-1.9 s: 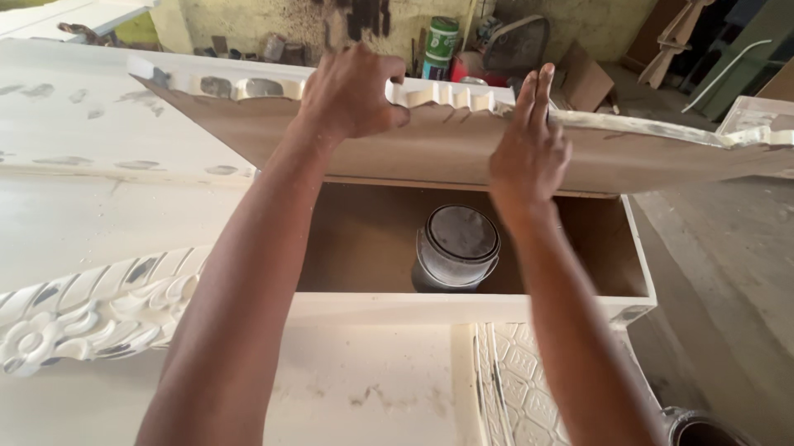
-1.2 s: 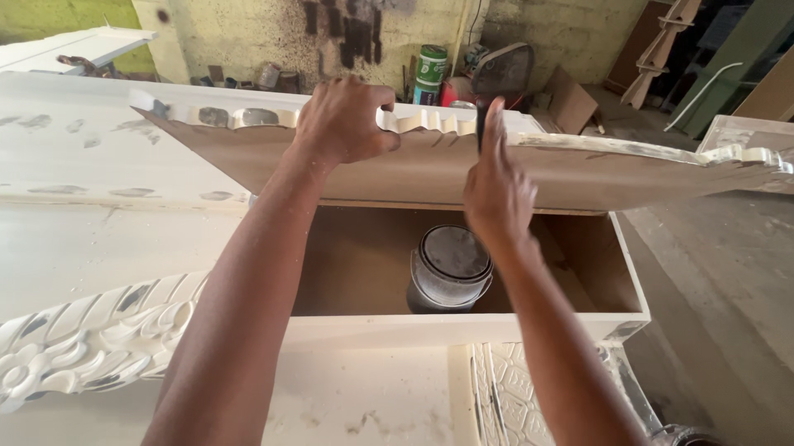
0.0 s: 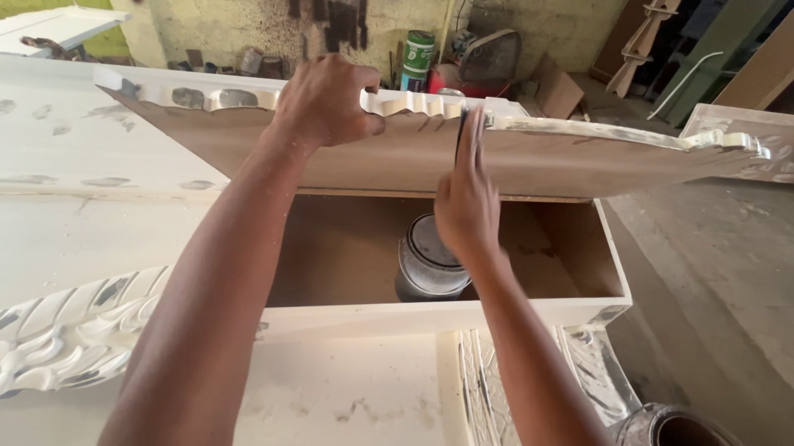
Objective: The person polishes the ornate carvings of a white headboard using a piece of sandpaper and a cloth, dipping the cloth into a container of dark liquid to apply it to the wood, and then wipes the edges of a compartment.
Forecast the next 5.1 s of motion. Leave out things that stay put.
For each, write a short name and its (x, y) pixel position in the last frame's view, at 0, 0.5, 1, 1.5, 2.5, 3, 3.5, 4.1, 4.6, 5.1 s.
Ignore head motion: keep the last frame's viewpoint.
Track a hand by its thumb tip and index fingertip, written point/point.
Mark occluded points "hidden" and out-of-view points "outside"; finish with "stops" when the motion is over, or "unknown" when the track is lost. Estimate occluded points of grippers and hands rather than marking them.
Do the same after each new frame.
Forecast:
black sandpaper piece: (463, 133) (519, 100) (455, 107) (459, 122) (453, 109) (460, 115) (449, 105) (444, 82) (424, 98) (409, 106)
wooden lid with white carved edge: (428, 151) (443, 148) (434, 151) (431, 158) (427, 157) (411, 160) (409, 161) (403, 156) (396, 153) (390, 152)
left hand: (376, 121)/(374, 94) (384, 121)/(380, 95) (387, 122)/(382, 97) (392, 128)/(387, 101) (382, 129)/(375, 106) (373, 132)/(370, 110) (368, 129)/(372, 106) (375, 115)/(374, 95) stops
right hand: (460, 181)/(484, 111) (497, 126)/(526, 89) (461, 139)/(481, 84) (444, 152)/(467, 99) (438, 131)/(464, 82) (473, 150)/(457, 90) (465, 147)/(439, 98) (474, 128)/(433, 76) (412, 126)/(437, 77) (400, 129)/(422, 77)

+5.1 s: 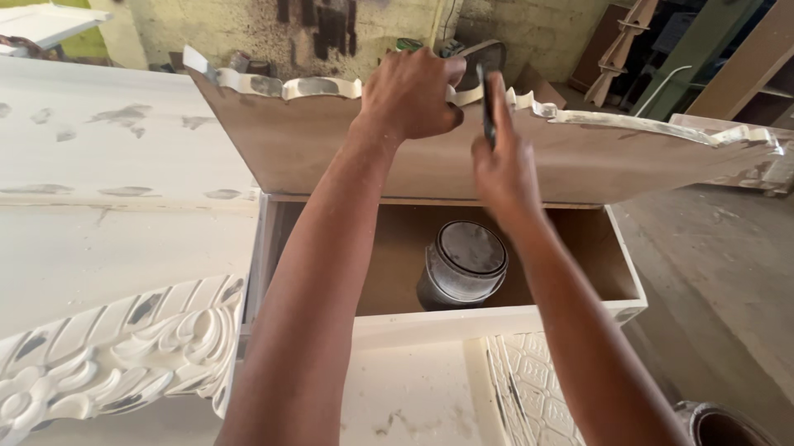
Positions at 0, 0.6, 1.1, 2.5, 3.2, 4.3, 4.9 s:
black sandpaper piece: (486, 107) (486, 101) (500, 98) (460, 54) (461, 42) (384, 83) (379, 115)
wooden lid with white carved edge: (459, 154) (456, 157) (487, 160) (455, 113) (473, 144) (461, 152) (461, 149)
left hand: (446, 115)/(449, 88) (443, 115)/(448, 84) (382, 101)/(378, 78) (367, 70)/(347, 37) (350, 87)/(361, 44) (325, 112)/(274, 69) (323, 116)/(282, 75)
right hand: (478, 132)/(500, 76) (497, 157)/(498, 91) (493, 143)/(483, 86) (451, 84)/(469, 22) (467, 102)/(452, 29) (396, 130)/(407, 45) (400, 161)/(413, 74)

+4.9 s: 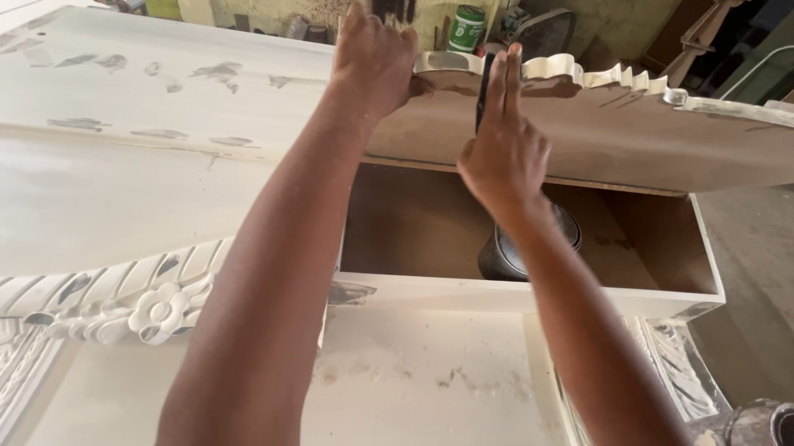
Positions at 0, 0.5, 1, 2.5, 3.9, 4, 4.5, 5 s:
black sandpaper piece: (484, 92) (546, 124) (507, 87) (486, 88) (454, 66) (457, 72) hidden hidden
wooden lid with white carved edge: (558, 129) (553, 136) (554, 143) (548, 137) (536, 140) (535, 139) (537, 142) (543, 144)
left hand: (425, 94)/(392, 56) (428, 100)/(394, 61) (431, 109)/(397, 64) (425, 104)/(391, 55) (378, 80)/(358, 59) (380, 78)/(358, 64) (366, 73)/(350, 63) (371, 82)/(357, 72)
right hand: (498, 137)/(524, 52) (530, 154)/(556, 96) (500, 120)/(531, 60) (484, 129)/(519, 58) (453, 115)/(450, 45) (463, 119)/(454, 49) (470, 99)/(474, 27) (486, 114)/(468, 45)

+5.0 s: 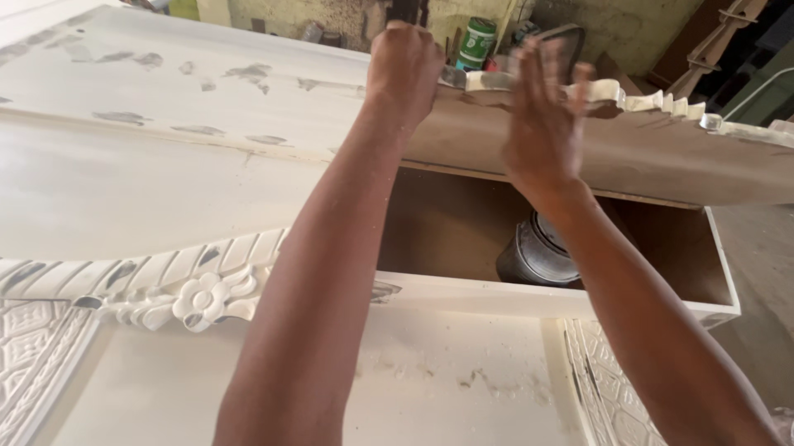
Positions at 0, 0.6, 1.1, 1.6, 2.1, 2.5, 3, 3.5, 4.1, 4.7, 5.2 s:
black sandpaper piece: hidden hidden hidden (473, 73) (509, 81) (496, 87) (526, 94) (536, 94) hidden hidden (543, 98)
wooden lid with white carved edge: (583, 151) (581, 154) (581, 156) (584, 159) (597, 155) (599, 161) (595, 158) (592, 158) (589, 159) (603, 161) (605, 169)
left hand: (418, 83)/(406, 73) (428, 97)/(406, 75) (423, 99)/(408, 76) (423, 104)/(405, 82) (422, 102)/(401, 78) (423, 111)/(403, 88) (423, 107)/(412, 81) (421, 110)/(403, 85) (424, 108)/(405, 80) (420, 102)/(405, 81) (414, 115)/(404, 86)
right hand: (530, 119)/(518, 52) (500, 114)/(475, 64) (497, 127)/(476, 67) (513, 121)/(478, 72) (533, 129)/(508, 84) (536, 136)/(502, 81) (545, 151)/(515, 92) (527, 152)/(507, 90) (516, 132)/(497, 73) (536, 143)/(514, 82) (547, 163)/(527, 92)

